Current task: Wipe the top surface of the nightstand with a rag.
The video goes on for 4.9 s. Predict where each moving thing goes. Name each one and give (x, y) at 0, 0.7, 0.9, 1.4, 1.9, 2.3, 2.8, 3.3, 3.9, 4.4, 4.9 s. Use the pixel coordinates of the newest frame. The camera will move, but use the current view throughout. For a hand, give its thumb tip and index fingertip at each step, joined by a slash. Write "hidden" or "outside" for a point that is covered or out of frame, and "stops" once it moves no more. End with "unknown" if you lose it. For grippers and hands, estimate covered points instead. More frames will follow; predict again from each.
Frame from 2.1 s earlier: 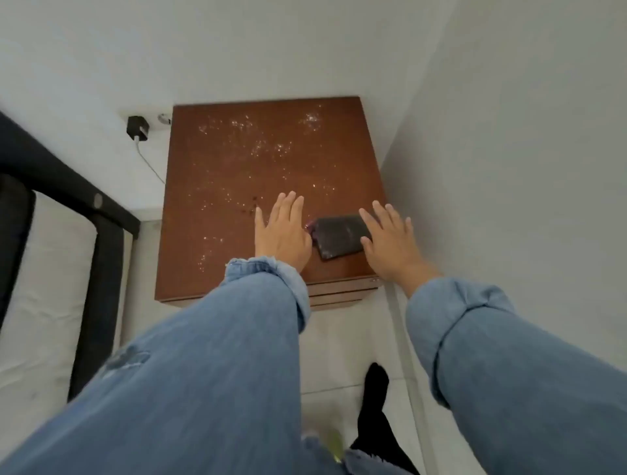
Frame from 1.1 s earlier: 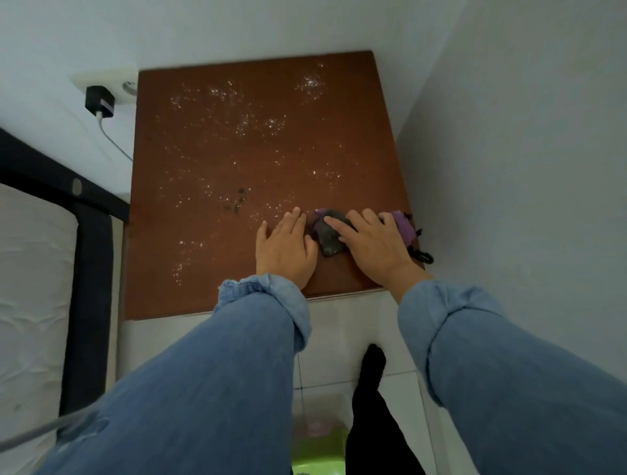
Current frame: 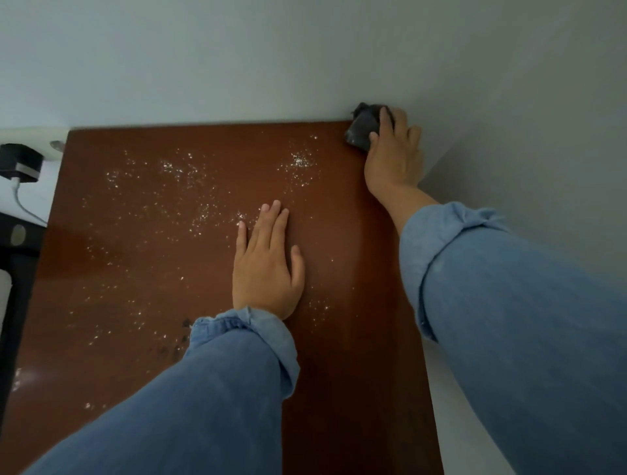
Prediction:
gray and purple rag: (372, 129) (364, 242) (364, 308) (334, 135) (323, 202) (340, 292) (337, 354) (303, 159) (280, 233) (290, 376) (298, 416)
left hand: (295, 244)/(284, 209) (289, 242)/(284, 204) (288, 248)/(285, 208) (287, 253)/(281, 206) (284, 251)/(271, 199) (282, 247)/(268, 196) (235, 276)/(223, 225) (225, 273)/(215, 228) (221, 271)/(213, 225) (226, 266)/(213, 224) (188, 296)/(177, 249)
right hand: (376, 133)/(387, 109) (350, 248)/(347, 221) (355, 311)/(346, 289) (331, 125)/(328, 113) (312, 203)/(301, 187) (327, 288)/(314, 267) (337, 313)/(335, 287) (311, 132)/(311, 117) (282, 226)/(264, 212) (294, 362)/(273, 346) (296, 366)/(274, 353)

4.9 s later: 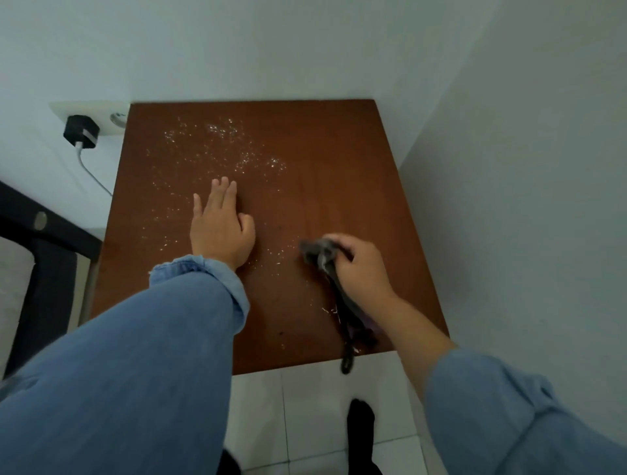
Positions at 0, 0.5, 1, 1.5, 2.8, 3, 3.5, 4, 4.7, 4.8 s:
gray and purple rag: (338, 279) (314, 154) (272, 123) (274, 210) (237, 108) (232, 111) (228, 190) (232, 276) (204, 134) (197, 106)
left hand: (241, 211)/(231, 179) (224, 215)/(215, 184) (220, 213)/(211, 180) (219, 215)/(212, 181) (174, 222)/(172, 192) (172, 222)/(170, 190) (170, 222)/(169, 191) (170, 223)/(168, 192) (158, 208)/(158, 172) (151, 199)/(152, 167)
right hand: (332, 252)/(314, 241) (324, 130)/(313, 121) (270, 106)/(263, 98) (274, 219)/(256, 196) (233, 106)/(232, 85) (234, 108)/(225, 93) (227, 187)/(211, 173) (232, 275)/(212, 259) (191, 122)/(181, 108) (185, 98)/(178, 84)

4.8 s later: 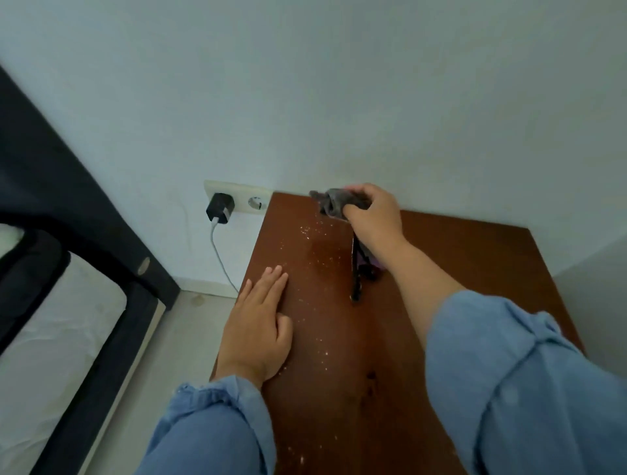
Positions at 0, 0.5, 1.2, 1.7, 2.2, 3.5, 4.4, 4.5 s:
gray and purple rag: (350, 215) (326, 218) (332, 364) (333, 417) (331, 456) (284, 228) (280, 328) (279, 327)
left hand: (285, 308)/(287, 267) (283, 307)/(286, 268) (279, 306)/(282, 267) (267, 324)/(269, 283) (252, 369)/(255, 320) (252, 364)/(259, 316) (231, 402)/(227, 335) (220, 451)/(214, 376)
right hand: (341, 206)/(338, 192) (325, 217)/(312, 203) (327, 362)/(307, 343) (321, 408)/(301, 384) (322, 448)/(297, 428) (284, 225)/(268, 214) (286, 319)/(257, 303) (284, 318)/(257, 302)

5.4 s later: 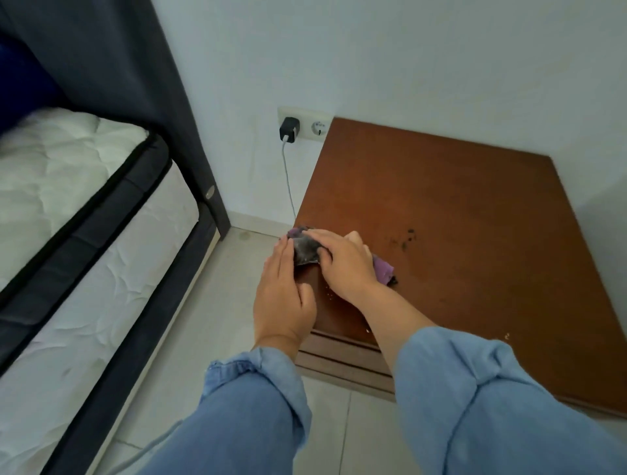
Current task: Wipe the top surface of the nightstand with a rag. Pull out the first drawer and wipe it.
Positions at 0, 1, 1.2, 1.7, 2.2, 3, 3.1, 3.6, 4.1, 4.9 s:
gray and purple rag: (325, 253) (376, 252) (385, 242) (381, 350) (486, 288) (495, 405) (548, 421) (550, 304) (571, 410) outside
left hand: (300, 284)/(290, 240) (318, 326)/(266, 290) (341, 333)/(263, 291) (337, 331)/(263, 294) (430, 357)/(406, 279) (446, 363)/(450, 301) (484, 374)/(483, 304) (516, 364)/(514, 290) (509, 364)/(517, 307) (358, 401)/(334, 348)
right hand: (323, 244)/(303, 227) (378, 224)/(353, 214) (395, 225)/(374, 213) (381, 354)/(354, 327) (479, 272)/(468, 253) (513, 409)/(488, 389) (563, 407)/(545, 390) (567, 306)/(535, 271) (586, 413)/(549, 383) outside

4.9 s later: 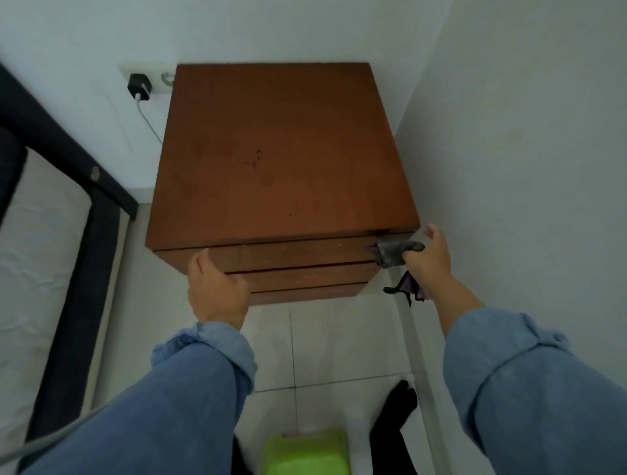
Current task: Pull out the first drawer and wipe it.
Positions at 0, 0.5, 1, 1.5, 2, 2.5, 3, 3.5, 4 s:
gray and purple rag: (401, 262) (383, 257) (381, 262) (406, 231) (372, 242) (288, 250) (224, 259) (196, 264) (183, 299)
wooden drawer with keyhole: (286, 255) (287, 254) (285, 267) (284, 272) (282, 273) (280, 273) (290, 272) (289, 274) (285, 264)
left hand: (229, 279)/(205, 252) (192, 270)/(166, 254) (177, 272)/(161, 259) (181, 262)/(152, 269) (170, 265)/(154, 268) (162, 273)/(155, 270) (137, 279)/(152, 266) (132, 277)/(151, 266) (150, 288)/(169, 280)
right hand: (404, 253)/(425, 225) (390, 248)/(404, 229) (387, 253)/(407, 231) (415, 234)/(420, 209) (371, 258)/(382, 238) (286, 264)/(300, 242) (231, 278)/(232, 247) (205, 286)/(197, 255) (191, 313)/(170, 283)

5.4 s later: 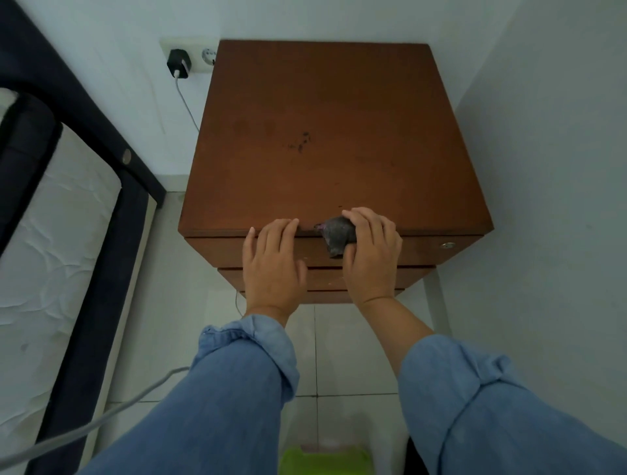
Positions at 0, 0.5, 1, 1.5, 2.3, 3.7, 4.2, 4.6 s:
gray and purple rag: (343, 236) (343, 239) (344, 227) (341, 238) (363, 276) (421, 265) (448, 256) (415, 273)
left hand: (293, 259)/(294, 224) (301, 249)/(293, 219) (304, 239)/(295, 214) (303, 265)/(296, 230) (313, 266)/(302, 227) (361, 259)/(362, 224) stops
right hand: (356, 243)/(346, 213) (342, 242)/(341, 216) (342, 231)/(345, 212) (352, 246)/(344, 222) (370, 278)/(355, 270) (433, 273)/(426, 261) (455, 272)/(457, 252) (423, 280)/(422, 265)

